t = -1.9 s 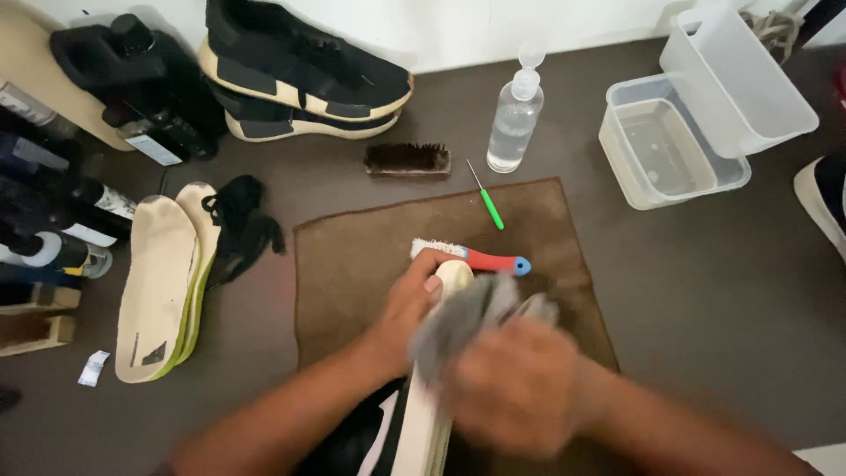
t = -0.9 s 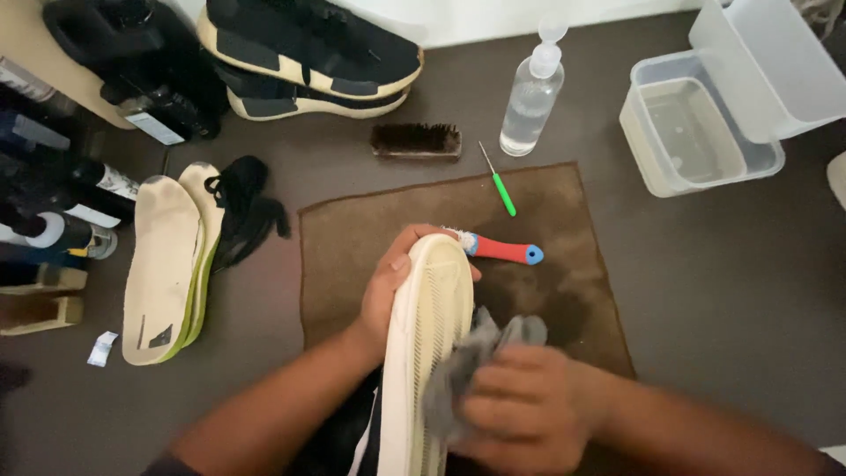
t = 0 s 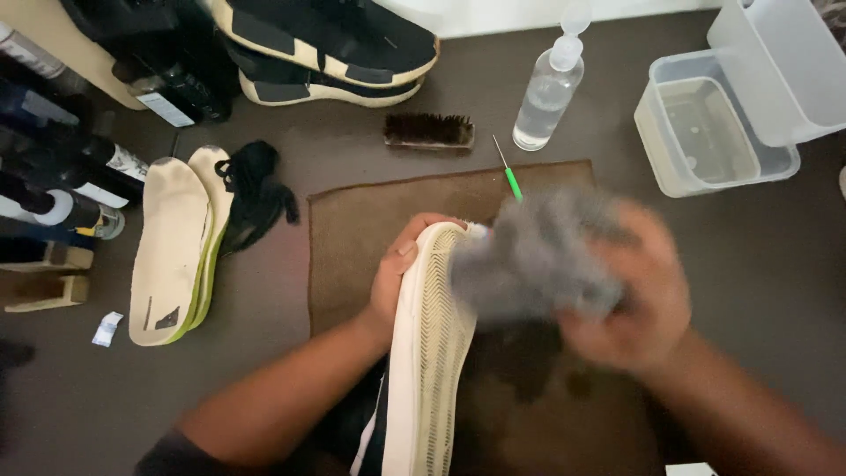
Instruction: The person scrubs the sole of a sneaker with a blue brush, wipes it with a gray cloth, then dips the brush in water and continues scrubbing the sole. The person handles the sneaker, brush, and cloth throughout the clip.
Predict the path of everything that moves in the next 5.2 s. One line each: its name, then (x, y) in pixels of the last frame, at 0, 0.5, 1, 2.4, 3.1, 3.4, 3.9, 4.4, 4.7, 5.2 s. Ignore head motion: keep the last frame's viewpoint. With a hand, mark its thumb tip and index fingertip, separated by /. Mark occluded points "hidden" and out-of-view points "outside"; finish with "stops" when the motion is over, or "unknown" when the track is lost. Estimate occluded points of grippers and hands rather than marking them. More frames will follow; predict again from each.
black sneaker with cream sole: (423, 357) (413, 359) (420, 367) (406, 343) (366, 303) (367, 281) (420, 287) (541, 234) (502, 267) (423, 311)
gray cloth: (535, 258) (466, 311) (474, 191) (585, 254) (608, 196) stops
left hand: (416, 247)/(453, 230) (403, 243)/(448, 234) (405, 250)/(436, 237) (372, 217)/(422, 203) (306, 176)/(386, 163) (335, 168)/(392, 166) (360, 156)/(420, 140) (527, 197)/(533, 136) (458, 249)/(506, 197) (360, 231)/(440, 213)
right hand: (566, 305)/(586, 246) (449, 415)/(426, 406) (460, 256)/(442, 238) (648, 300)/(632, 289) (495, 378)/(490, 335) (511, 374)/(498, 308) (513, 470)/(502, 339) (531, 383)/(591, 277) (569, 475)/(552, 362) (513, 253)/(508, 223)

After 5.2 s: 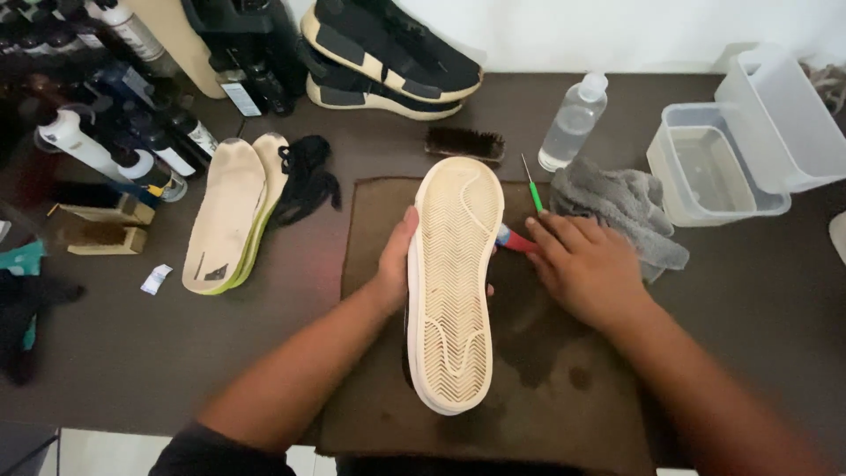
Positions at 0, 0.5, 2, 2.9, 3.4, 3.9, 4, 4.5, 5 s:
black sneaker with cream sole: (452, 284) (448, 279) (425, 281) (432, 278) (433, 269) (427, 266) stops
blue and red scrub brush: (514, 241) (520, 235) (736, 176) stops
left hand: (412, 202)/(474, 205) (410, 211)/(463, 204) (401, 205)/(447, 219) (405, 199)/(453, 215) (408, 194)/(457, 211) (400, 209)/(450, 226) stops
right hand: (532, 253)/(531, 224) (536, 264)/(535, 247) (750, 204)/(734, 190) (746, 202)/(728, 188) (740, 205)/(735, 189) (748, 210)/(739, 188) stops

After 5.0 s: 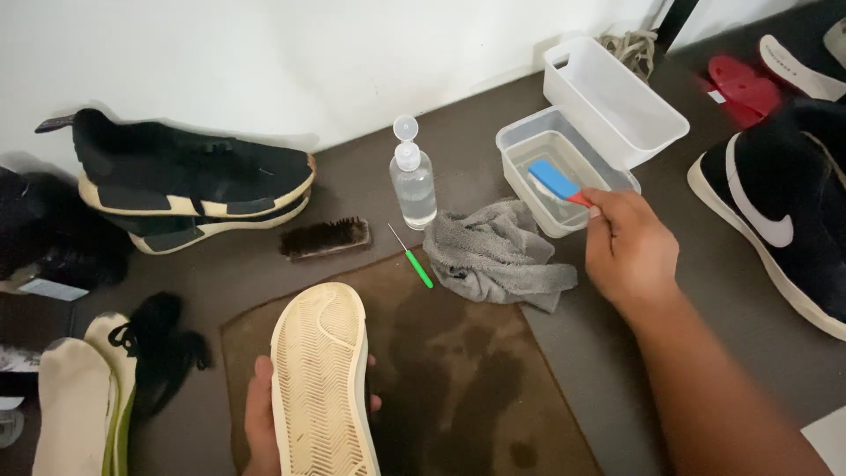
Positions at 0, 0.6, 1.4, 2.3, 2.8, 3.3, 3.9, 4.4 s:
blue and red scrub brush: (572, 194) (573, 195) (573, 197) (573, 188) (594, 173) (595, 182) (588, 200) (593, 208)
right hand: (603, 212)/(585, 193) (602, 212)/(587, 193) (602, 215)/(586, 195) (602, 209)/(583, 190) (613, 207)/(625, 170) (610, 214)/(615, 178) (607, 225)/(618, 208) (595, 239)/(618, 240)

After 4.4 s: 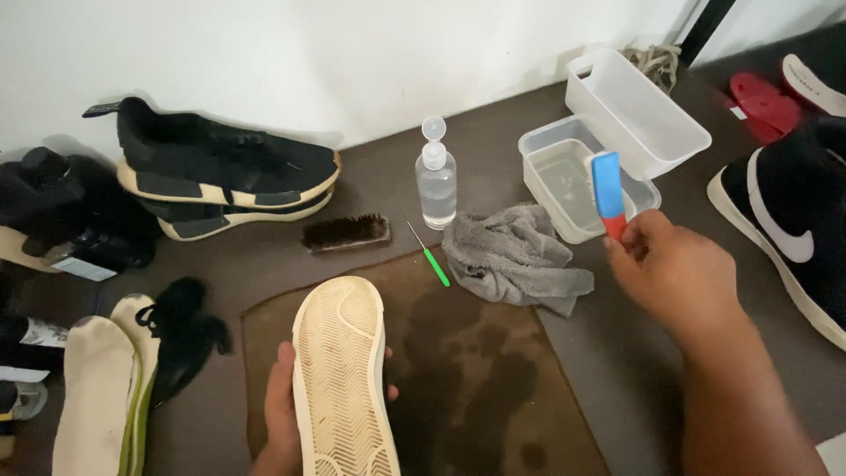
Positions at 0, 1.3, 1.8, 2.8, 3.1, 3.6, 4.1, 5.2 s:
black sneaker with cream sole: (342, 394) (343, 392) (343, 390) (340, 382) (341, 387) (343, 389) (348, 392) (358, 405)
blue and red scrub brush: (612, 214) (609, 212) (610, 212) (606, 208) (615, 199) (617, 202) (623, 197) (639, 197)
left hand: (283, 341)/(362, 323) (284, 344)/(360, 321) (286, 345)/(362, 326) (282, 335)/(359, 325) (284, 336)/(358, 322) (284, 339)/(363, 321) (288, 343)/(367, 326) (293, 347)/(379, 334)
right hand: (613, 245)/(636, 247) (610, 244)/(629, 239) (608, 240)/(626, 238) (603, 242)/(618, 182) (614, 234)/(627, 167) (612, 236)/(632, 186) (617, 231)/(640, 183) (625, 231)/(637, 184)

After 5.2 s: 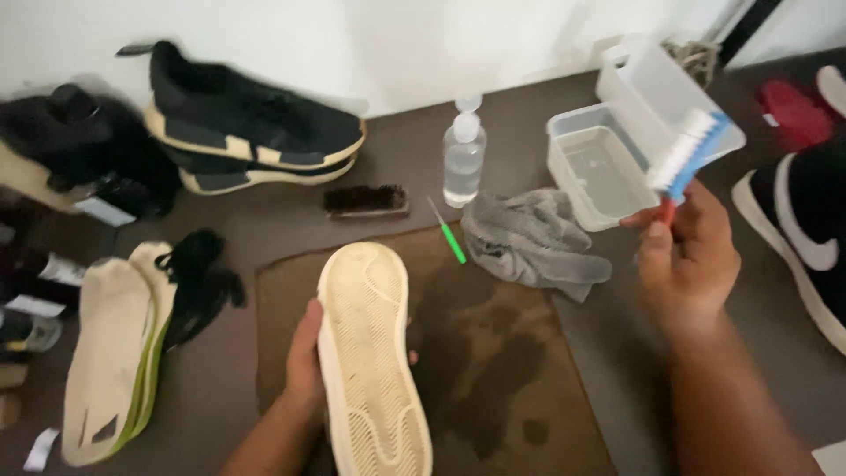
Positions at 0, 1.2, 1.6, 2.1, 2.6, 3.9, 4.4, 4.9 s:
black sneaker with cream sole: (370, 368) (413, 413) (412, 412) (417, 420) (423, 419) (437, 417) (430, 414) (428, 422)
blue and red scrub brush: (674, 188) (537, 346) (527, 354) (507, 365) (476, 401) (489, 354) (482, 404) (471, 463)
left hand: (312, 305)/(395, 302) (420, 311)/(456, 330) (417, 318)/(445, 331) (428, 326)/(450, 318) (436, 342)/(442, 301) (441, 358)/(435, 308) (433, 356)/(444, 311) (435, 368)/(443, 318)
right hand: (657, 220)/(673, 176) (524, 306)/(549, 323) (512, 314)/(537, 327) (485, 327)/(513, 336) (455, 364)/(485, 366) (482, 305)/(501, 319) (482, 335)/(481, 347) (453, 406)/(466, 411)

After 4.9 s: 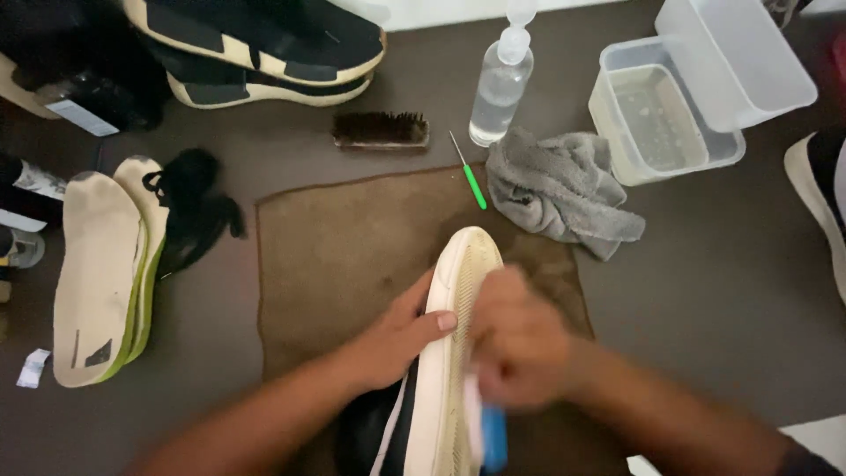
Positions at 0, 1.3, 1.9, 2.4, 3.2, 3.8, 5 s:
blue and red scrub brush: (489, 418) (502, 337) (493, 385) (518, 299) (498, 363) (509, 317) (500, 348)
right hand: (474, 360)/(486, 365) (514, 263)/(512, 275) (501, 309)/(500, 322) (515, 246)/(538, 263) (505, 299)/(511, 312) (517, 259)/(523, 275) (503, 283)/(510, 303)

